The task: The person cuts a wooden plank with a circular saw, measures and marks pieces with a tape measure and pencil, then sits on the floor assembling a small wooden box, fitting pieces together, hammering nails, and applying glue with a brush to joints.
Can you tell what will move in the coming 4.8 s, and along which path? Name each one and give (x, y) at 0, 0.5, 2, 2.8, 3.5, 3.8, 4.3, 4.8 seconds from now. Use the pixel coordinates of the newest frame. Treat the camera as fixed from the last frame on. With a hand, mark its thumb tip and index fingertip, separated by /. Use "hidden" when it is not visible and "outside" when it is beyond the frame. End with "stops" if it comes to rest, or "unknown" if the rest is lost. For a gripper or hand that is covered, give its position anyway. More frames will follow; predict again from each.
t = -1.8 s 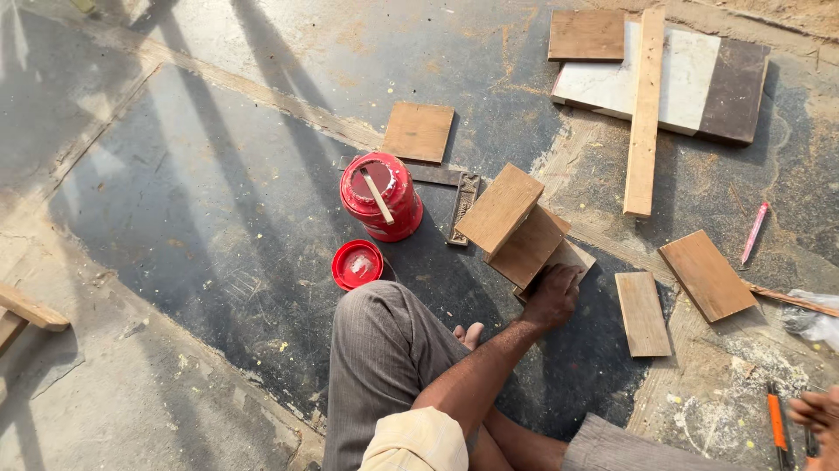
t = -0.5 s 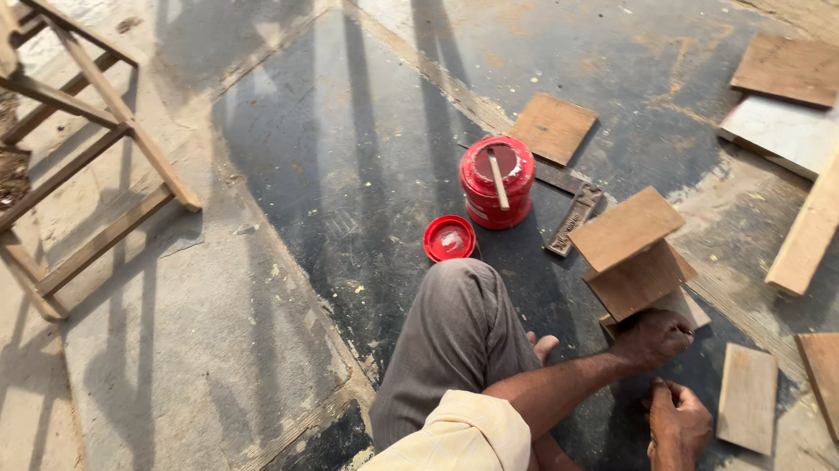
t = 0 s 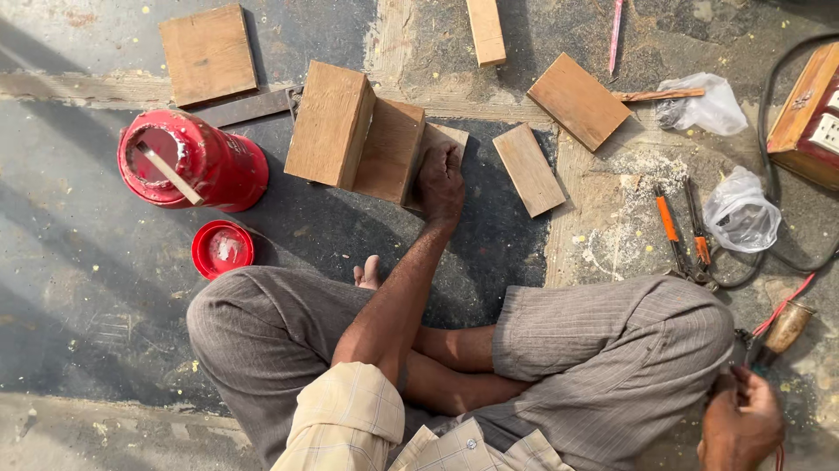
wooden-handled hammer: hidden hidden (721, 195) (515, 169) (513, 168) (517, 170) (516, 171) (512, 175)
left hand: (455, 148)/(451, 145) (446, 147)/(444, 145) (461, 146)/(459, 145) (460, 152)/(459, 146) (470, 150)/(449, 119) (477, 146)/(463, 115) (474, 154)/(464, 134) (477, 149)/(474, 148)
right hand: (716, 377)/(722, 372) (638, 406)/(627, 396) (701, 232)/(740, 210) (518, 185)/(518, 148) (522, 183)/(527, 146) (526, 184)/(533, 147) (521, 185)/(524, 147) (525, 192)/(532, 155)

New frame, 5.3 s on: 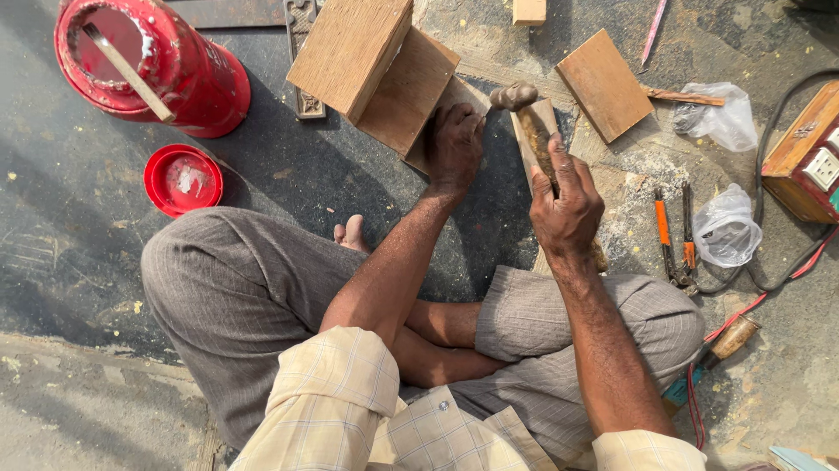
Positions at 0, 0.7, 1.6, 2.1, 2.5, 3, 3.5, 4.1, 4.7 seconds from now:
wooden-handled hammer: (544, 157) (534, 164) (542, 165) (515, 277) stops
left hand: (483, 120)/(480, 121) (483, 119)/(480, 118) (484, 109)/(480, 108) (453, 125)/(460, 102) (429, 131)/(428, 128) (463, 128)/(459, 113) (457, 137)/(468, 124) (473, 150)/(478, 127) (451, 145)/(450, 139)
right hand: (530, 170)/(548, 136) (529, 175)/(543, 141) (529, 182)/(546, 144) (662, 265)/(666, 245) (703, 258)/(699, 242) (709, 207)/(707, 214) (752, 227)/(753, 227) (476, 143)/(492, 129) (492, 145)/(448, 120)

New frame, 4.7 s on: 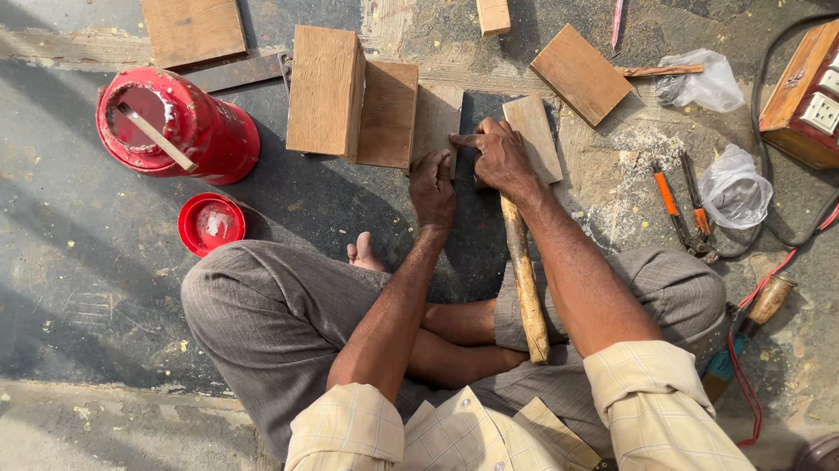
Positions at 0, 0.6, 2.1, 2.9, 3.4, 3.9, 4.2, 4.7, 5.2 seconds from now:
wooden-handled hammer: (520, 262) (517, 252) (521, 181) (503, 186) (501, 189) (536, 251) (511, 243) stops
zigzag wooden assembly: (375, 110) (375, 110) (375, 110) (375, 110) (375, 110) (373, 106) (359, 122) (346, 126) (346, 126)
small pale wooden plank: (535, 139) (535, 139) (535, 139) (535, 139) (535, 139) (535, 139) (529, 142) (417, 152) (413, 136)
thin wooden glue stick: (156, 137) (156, 137) (156, 137) (156, 137) (156, 137) (156, 137) (156, 137) (156, 137) (159, 120)
left hand: (447, 154)/(446, 149) (444, 156)/(443, 152) (455, 156)/(456, 144) (454, 157)/(440, 122) (455, 155)/(439, 121) (452, 159)/(443, 123) (445, 150)/(432, 118) (450, 127)/(438, 103) (453, 119)/(454, 115)
right hand: (485, 147)/(440, 131) (485, 235)/(495, 218) (512, 189)/(509, 158) (517, 187)/(513, 157) (516, 190)/(507, 161) (534, 206)/(532, 194) (526, 175)/(560, 139) (463, 176)/(463, 158) (205, 99)/(215, 98)

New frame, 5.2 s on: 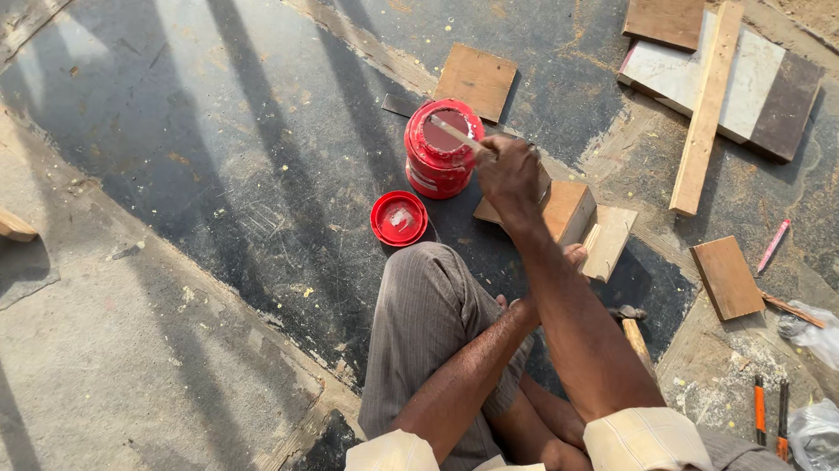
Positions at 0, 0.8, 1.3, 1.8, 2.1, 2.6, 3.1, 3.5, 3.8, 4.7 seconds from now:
small pale wooden plank: (587, 245) (599, 246) (596, 244) (601, 240) (601, 246) (583, 283) (585, 284) (585, 280) (597, 272) (592, 273)
thin wooden glue stick: (461, 136) (466, 122) (466, 120) (463, 123) (465, 119) (465, 131) (461, 122) (474, 120) (495, 116) (525, 145)
left hand: (599, 250)/(590, 246) (622, 258)/(629, 234) (624, 248)/(630, 238) (619, 248)/(619, 240) (622, 252)/(621, 250) (611, 248)/(609, 254) (615, 245)/(609, 258) (609, 241)/(606, 243) (610, 249)/(604, 246) (599, 252)/(598, 242)
right hand: (470, 138)/(468, 140) (469, 112)/(473, 120) (482, 111)/(479, 122) (481, 115)/(480, 123) (479, 119)/(476, 116) (471, 132)/(468, 131) (468, 126)/(468, 125) (499, 129)/(495, 123) (532, 128)/(524, 121) (565, 152)/(564, 156)

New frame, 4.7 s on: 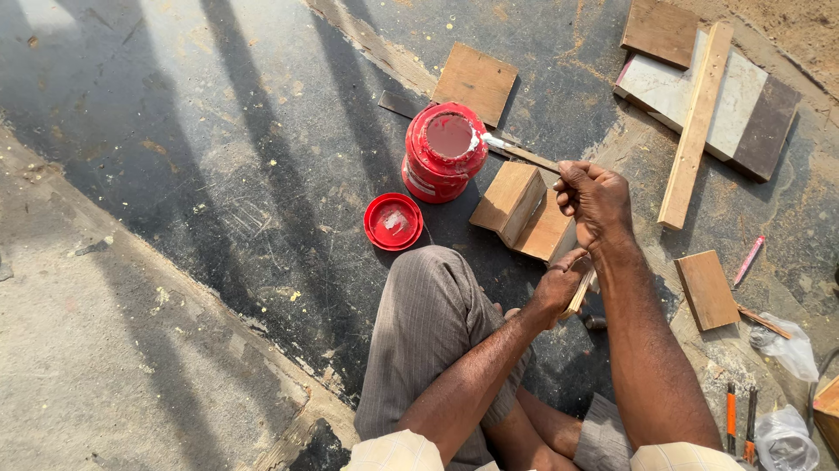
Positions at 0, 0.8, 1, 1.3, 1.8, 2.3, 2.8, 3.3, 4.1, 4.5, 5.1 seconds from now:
small pale wooden plank: (582, 283) (569, 259) (568, 269) (569, 269) (571, 267) (576, 266) (576, 266) (579, 264) (578, 265) (574, 269) (574, 275)
thin wooden glue stick: (527, 154) (632, 272) (641, 268) (650, 267) (639, 284) (597, 307) (627, 290) (604, 312) (584, 319) (657, 281) (646, 286)
left hand: (588, 262)/(585, 250) (566, 241)/(579, 233) (570, 248)/(582, 241) (570, 248)/(583, 242) (571, 249)/(582, 244) (571, 247)/(583, 241) (573, 246)/(586, 241) (575, 246)/(585, 240) (574, 245)/(587, 240) (573, 250)/(584, 242) (577, 256)/(590, 251)
right hand: (563, 163)/(561, 166) (663, 309)/(667, 293) (674, 303)/(679, 291) (679, 301)/(689, 286) (662, 309)/(669, 299) (638, 336)/(640, 328) (648, 331)/(650, 322) (654, 346)/(647, 336) (618, 357)/(616, 352) (690, 325)/(692, 308) (678, 324)/(685, 309)

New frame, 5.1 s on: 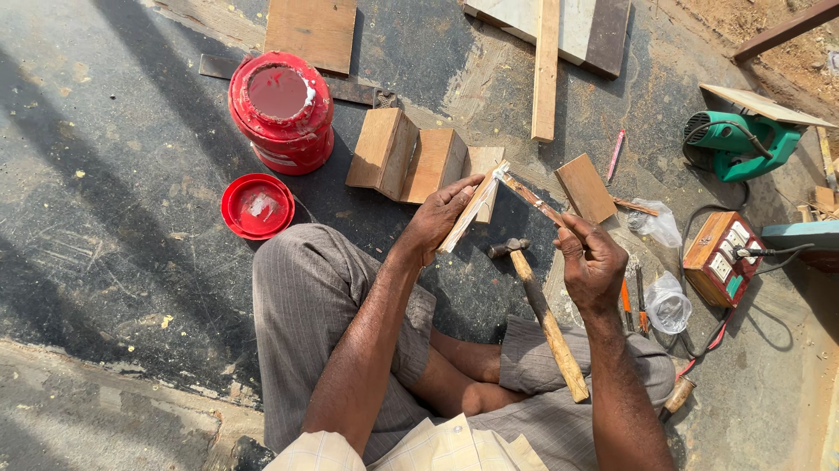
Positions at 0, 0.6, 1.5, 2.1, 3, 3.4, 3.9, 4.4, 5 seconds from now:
small pale wooden plank: (473, 208) (476, 209) (473, 204) (472, 201) (477, 204) (475, 204) (471, 201) (468, 200) (461, 196)
thin wooden glue stick: (536, 201) (526, 217) (505, 235) (492, 242) (508, 246) (509, 249) (501, 245) (513, 239) (502, 227)
left hand: (471, 190)/(483, 181) (472, 189)/(484, 180) (468, 185)/(480, 176) (465, 184)/(477, 175) (469, 187)/(479, 175) (467, 186)/(473, 173) (462, 185)/(470, 173) stops
right hand: (567, 229)/(571, 213) (568, 240)/(568, 225) (544, 256)/(543, 247) (524, 270)/(523, 261) (551, 265)/(545, 255) (558, 264)/(554, 254) (544, 271)/(541, 260) (528, 262)/(531, 252) (527, 253)/(529, 233)

